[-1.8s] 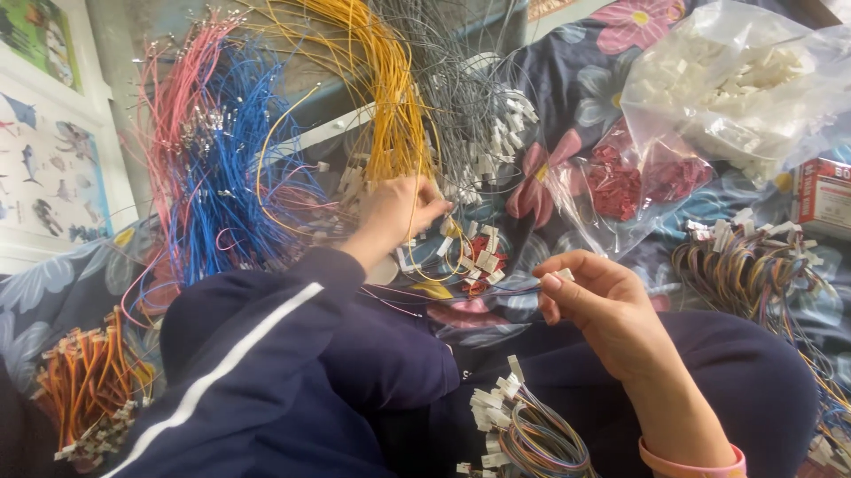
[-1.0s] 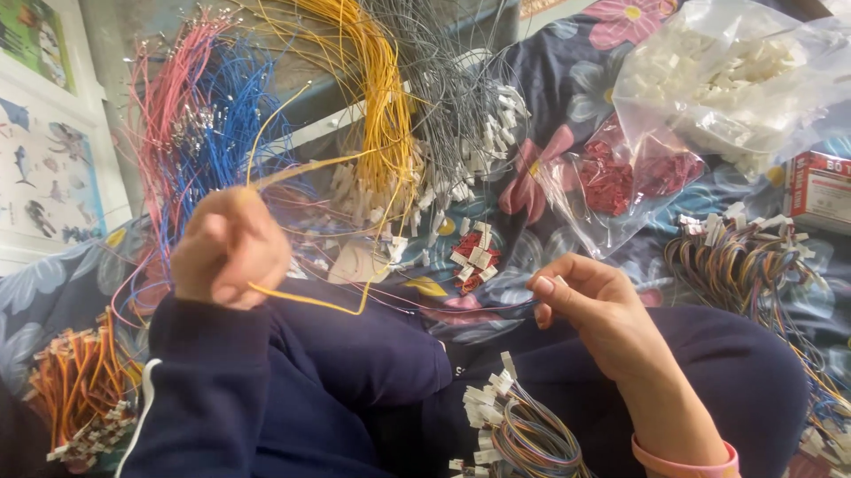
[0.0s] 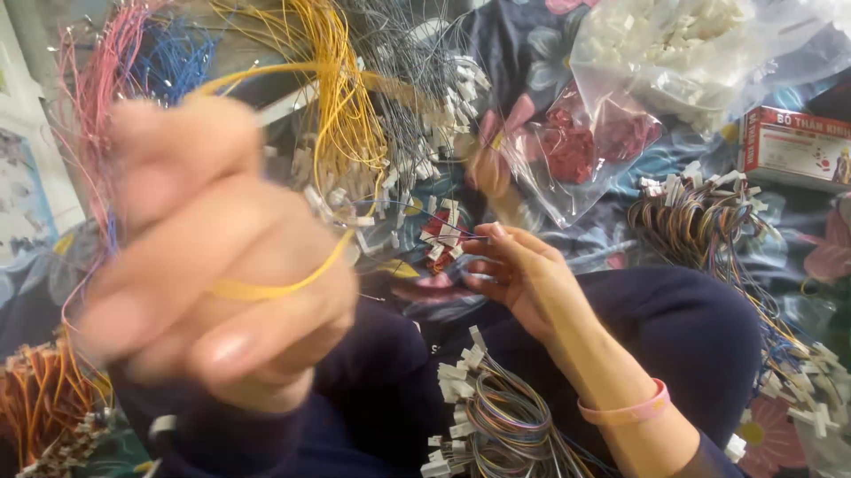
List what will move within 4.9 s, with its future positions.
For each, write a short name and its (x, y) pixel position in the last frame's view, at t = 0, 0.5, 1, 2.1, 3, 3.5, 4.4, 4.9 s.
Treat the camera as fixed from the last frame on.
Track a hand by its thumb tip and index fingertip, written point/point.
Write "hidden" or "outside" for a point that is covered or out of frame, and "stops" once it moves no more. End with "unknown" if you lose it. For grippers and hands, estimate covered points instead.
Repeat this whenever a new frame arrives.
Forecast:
yellow wire with white connector: (286, 287) (421, 341) (164, 358) (253, 317) (323, 351) (328, 388) (351, 383) (523, 302)
pink and blue wires with white connector: (445, 238) (453, 229) (495, 223) (471, 231) (485, 225) (486, 230) (470, 229) (494, 232)
left hand: (325, 220)/(294, 222) (435, 453)/(456, 456) (71, 396)/outside (211, 314)/(230, 327) (503, 309)/(487, 335) (495, 318)/(478, 330) (311, 188)/(300, 189) (517, 323)/(526, 317)
right hand: (493, 232)/(481, 232) (514, 223)/(499, 223) (572, 207)/(558, 212) (537, 220)/(520, 212) (556, 218)/(528, 212) (558, 213)/(530, 214) (546, 217)/(526, 219) (556, 216)/(534, 221)

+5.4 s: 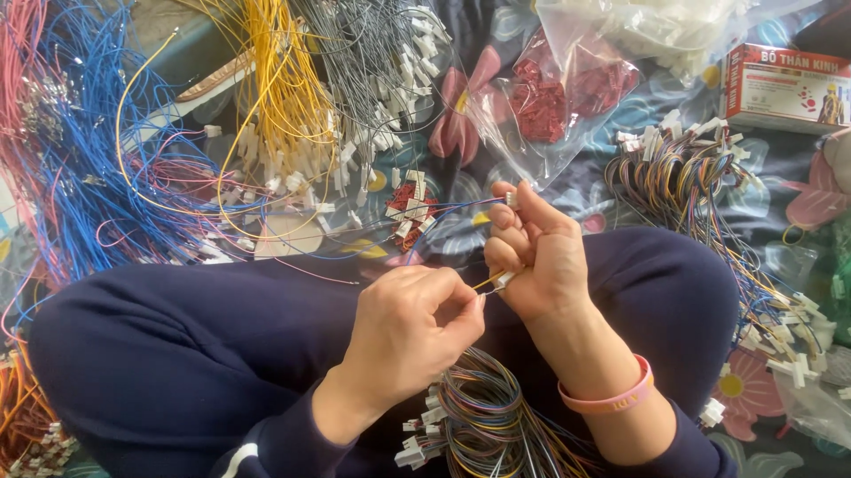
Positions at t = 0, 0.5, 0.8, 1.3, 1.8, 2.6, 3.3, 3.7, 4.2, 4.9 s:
yellow wire with white connector: (481, 284) (478, 286) (478, 287) (357, 336) (355, 320) (350, 309) (460, 292) (408, 216) (356, 248) (351, 243)
pink and blue wires with white connector: (452, 204) (451, 206) (449, 207) (448, 212) (448, 212) (450, 206) (430, 258) (457, 197) (408, 242) (457, 214)
left hand: (473, 297)/(456, 316) (475, 303)/(460, 318) (469, 298)/(453, 314) (486, 293)/(478, 306) (483, 300)/(475, 312) (498, 290)/(480, 255) (335, 312)/(346, 315) (132, 250)/(140, 261) (341, 268)/(343, 270) (313, 238)/(321, 227)
right hand: (522, 183)/(499, 188) (522, 183)/(499, 188) (522, 184)/(499, 190) (519, 189)/(495, 197) (518, 189)/(497, 197) (522, 187)/(505, 195) (663, 118)/(668, 147) (743, 87)/(706, 147) (456, 189)/(443, 149) (384, 260)/(384, 283)

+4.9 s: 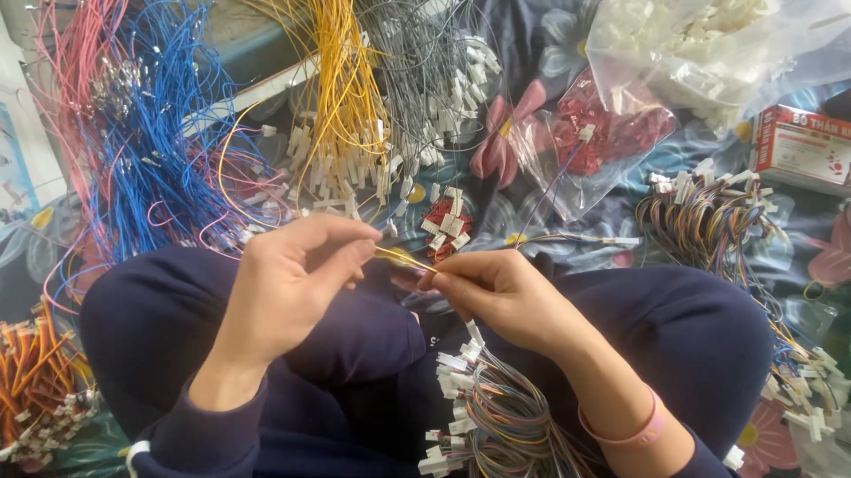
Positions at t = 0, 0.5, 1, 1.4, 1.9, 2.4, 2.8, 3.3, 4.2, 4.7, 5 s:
yellow wire with white connector: (406, 259) (423, 265) (462, 349) (445, 352) (440, 362) (450, 363) (439, 361) stops
pink and blue wires with white connector: (512, 243) (516, 232) (509, 228) (521, 234) (520, 250) (430, 311) (420, 283) stops
left hand: (374, 251)/(381, 241) (411, 270)/(408, 212) (386, 243)/(405, 250) (408, 254)/(416, 259) (410, 266)/(423, 283) (429, 279)/(440, 296) (423, 294)/(421, 315) (424, 285)/(420, 309) (418, 286)/(420, 296) stops
right hand: (433, 279)/(429, 301) (435, 274)/(425, 298) (438, 275)/(435, 276) (466, 249)/(460, 241) (468, 248)/(466, 237) (431, 276)/(422, 260) (458, 248)/(435, 245) (457, 253)/(434, 256) (449, 254)/(434, 253) (445, 254)/(428, 258) (443, 254)/(427, 257)

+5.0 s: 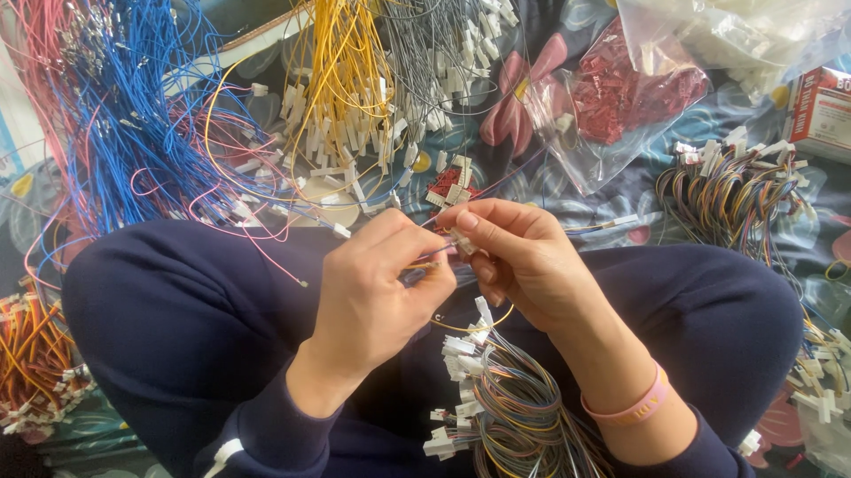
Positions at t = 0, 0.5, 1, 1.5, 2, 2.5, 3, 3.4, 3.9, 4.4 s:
pink and blue wires with white connector: (441, 248) (440, 237) (442, 230) (446, 233) (443, 233) (445, 232) (445, 238) (450, 237) (440, 237) (442, 240)
white multi-pin connector housing: (463, 243) (469, 234) (466, 230) (466, 232) (462, 231) (458, 233) (454, 235) (477, 219) (465, 237) (464, 237)
left hand: (436, 250)/(442, 259) (449, 239)/(459, 230) (439, 240)/(435, 256) (439, 244)/(438, 263) (432, 237)/(429, 251) (442, 239)/(445, 245) (443, 241)/(443, 253) (443, 266)/(455, 220) (449, 250)/(448, 260) (452, 254)/(443, 268)
right hand: (464, 219)/(444, 223) (475, 208)/(453, 205) (476, 211)/(455, 208) (471, 213)/(453, 212) (466, 212)/(449, 210) (461, 214)/(446, 215) (453, 219)/(440, 224) (484, 199)/(466, 202) (470, 211)/(454, 213) (464, 216)/(448, 220)

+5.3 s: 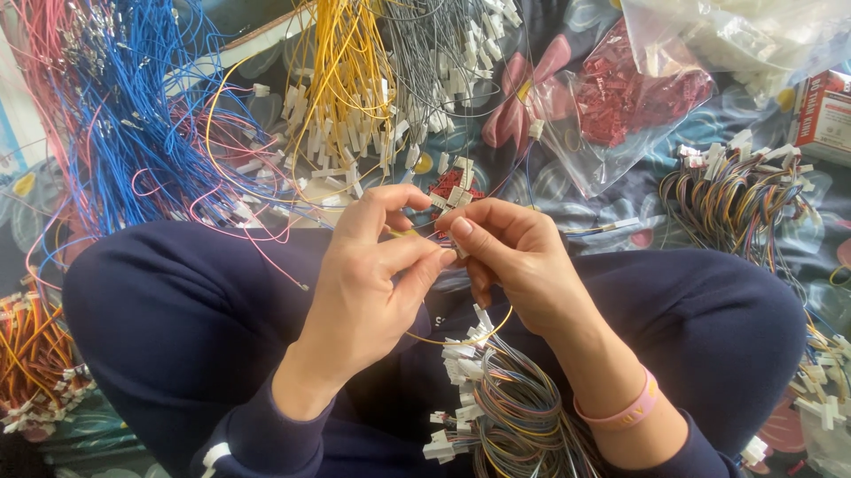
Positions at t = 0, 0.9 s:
left hand: (449, 254)/(444, 261) (447, 264)/(440, 280)

